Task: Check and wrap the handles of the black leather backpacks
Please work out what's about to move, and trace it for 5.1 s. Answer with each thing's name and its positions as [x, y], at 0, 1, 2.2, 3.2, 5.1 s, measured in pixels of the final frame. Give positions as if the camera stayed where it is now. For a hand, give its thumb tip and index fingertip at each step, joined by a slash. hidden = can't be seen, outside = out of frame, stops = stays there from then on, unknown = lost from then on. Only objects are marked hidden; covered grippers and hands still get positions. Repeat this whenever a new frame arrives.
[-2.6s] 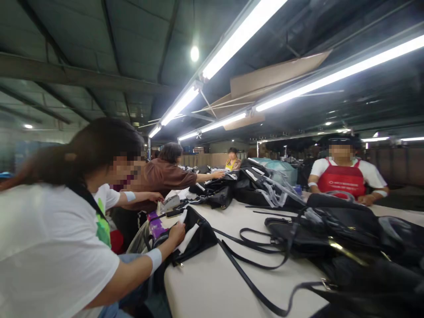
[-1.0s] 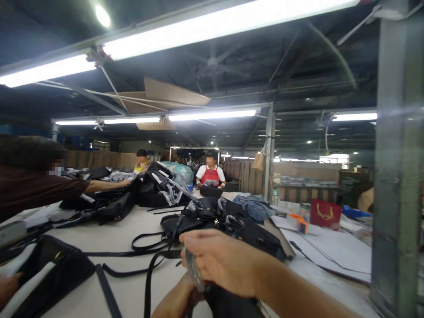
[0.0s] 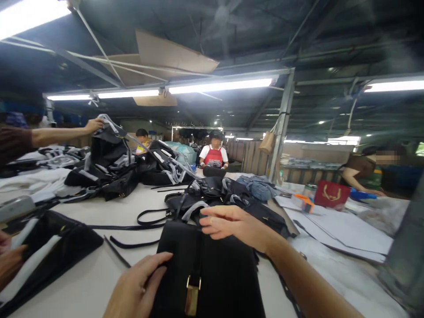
black leather backpack with gold clasp: [207, 274] [209, 301] [200, 317] [198, 310] [191, 304]
left hand: [165, 267]/[171, 256] [185, 292]/[197, 289] outside outside [250, 314]/[257, 313]
right hand: [211, 215]/[202, 213] [218, 280]/[194, 235] [201, 279]/[188, 231] outside unknown

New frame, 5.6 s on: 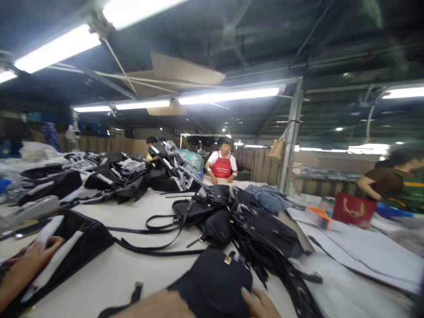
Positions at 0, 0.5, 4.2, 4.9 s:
black leather backpack with gold clasp: [205, 290] [196, 260] hidden hidden
left hand: [171, 280]/[183, 277] [82, 255]/[100, 248] unknown

